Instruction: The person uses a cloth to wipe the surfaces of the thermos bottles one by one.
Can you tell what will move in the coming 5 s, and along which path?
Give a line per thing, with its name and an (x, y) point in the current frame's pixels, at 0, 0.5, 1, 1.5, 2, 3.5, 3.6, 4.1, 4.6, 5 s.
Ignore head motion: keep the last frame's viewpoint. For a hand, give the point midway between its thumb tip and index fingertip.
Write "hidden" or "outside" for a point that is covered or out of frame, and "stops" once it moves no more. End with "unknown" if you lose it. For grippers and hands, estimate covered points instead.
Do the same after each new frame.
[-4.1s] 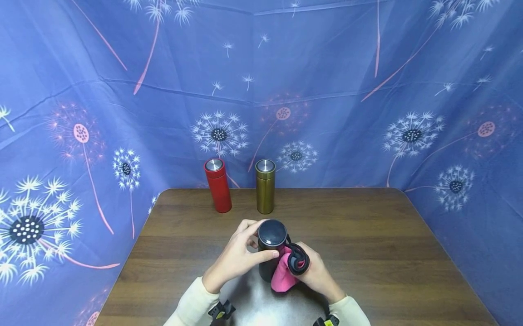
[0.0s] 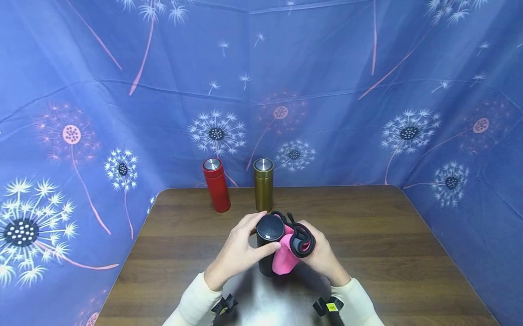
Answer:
pink cloth with black trim: (290, 245) (292, 240) (289, 249) (287, 261) (286, 265) (285, 241) (285, 241) (270, 246) (262, 242) (270, 243)
left hand: (278, 229) (275, 230) (277, 231) (275, 232) (278, 232) (274, 234) (273, 234) (270, 239) (265, 242) (271, 239)
right hand: (293, 241) (297, 237) (294, 244) (291, 256) (291, 258) (285, 242) (285, 243) (270, 255) (263, 239) (274, 235)

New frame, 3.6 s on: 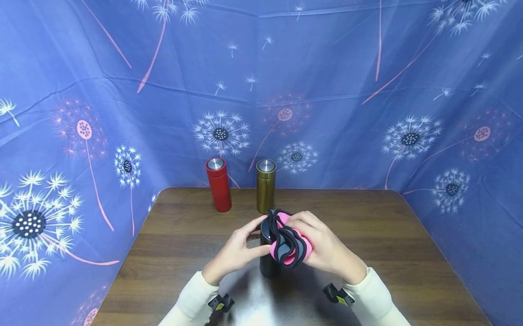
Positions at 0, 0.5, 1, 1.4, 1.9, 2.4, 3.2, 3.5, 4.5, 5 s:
black thermos bottle: (266, 247) hidden hidden hidden hidden hidden (266, 249) (269, 247) (251, 219) (237, 205)
pink cloth with black trim: (288, 240) (273, 245) (265, 241) (273, 242) (275, 244) (267, 243) (290, 243) (297, 243) (322, 240) (321, 238)
left hand: (276, 233) (272, 238) (268, 241) (273, 238) (274, 236) (270, 242) (279, 235) (281, 236) (222, 208) (204, 202)
right hand: (288, 242) (273, 253) (266, 238) (277, 234) (277, 251) (269, 246) (293, 243) (300, 243) (329, 236) (327, 233)

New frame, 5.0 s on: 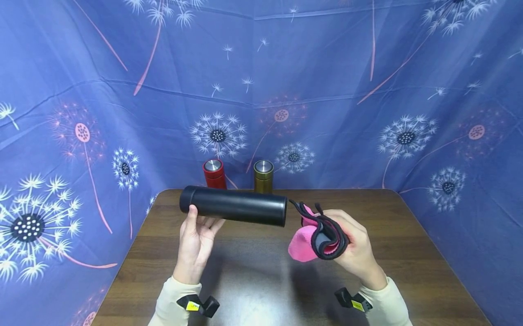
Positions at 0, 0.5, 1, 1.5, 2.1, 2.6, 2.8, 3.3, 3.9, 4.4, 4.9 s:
black thermos bottle: (234, 206) (235, 206) (241, 207) (238, 203) (242, 208) (240, 212) (240, 214) (243, 214) (250, 211) (252, 206) (271, 187)
pink cloth with black trim: (316, 236) (312, 234) (304, 226) (296, 236) (299, 239) (302, 235) (306, 233) (305, 237) (308, 244) (321, 241) (330, 245)
left hand: (202, 203) (203, 203) (206, 204) (206, 202) (208, 205) (206, 208) (207, 210) (210, 209) (216, 209) (221, 201) (258, 174)
right hand: (322, 232) (317, 228) (308, 218) (302, 231) (303, 234) (307, 226) (309, 225) (309, 226) (313, 235) (330, 235) (340, 241)

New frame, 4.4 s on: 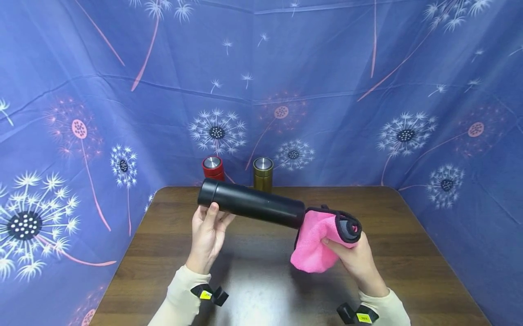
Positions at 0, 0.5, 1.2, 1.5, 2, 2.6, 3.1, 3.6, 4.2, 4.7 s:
black thermos bottle: (253, 204) (271, 184) (305, 172) (313, 174) (312, 181) (313, 187) stops
pink cloth with black trim: (321, 239) (330, 243) (333, 250) (331, 253) (331, 258) (330, 259) (330, 260) (327, 255) (322, 255) (329, 244)
left hand: (221, 199) (258, 172) (312, 154) (321, 158) (321, 165) (322, 170) (314, 177) (292, 209) (267, 248) (264, 249)
right hand: (330, 232) (340, 239) (341, 246) (338, 248) (337, 253) (337, 255) (338, 254) (335, 249) (329, 250) (335, 243)

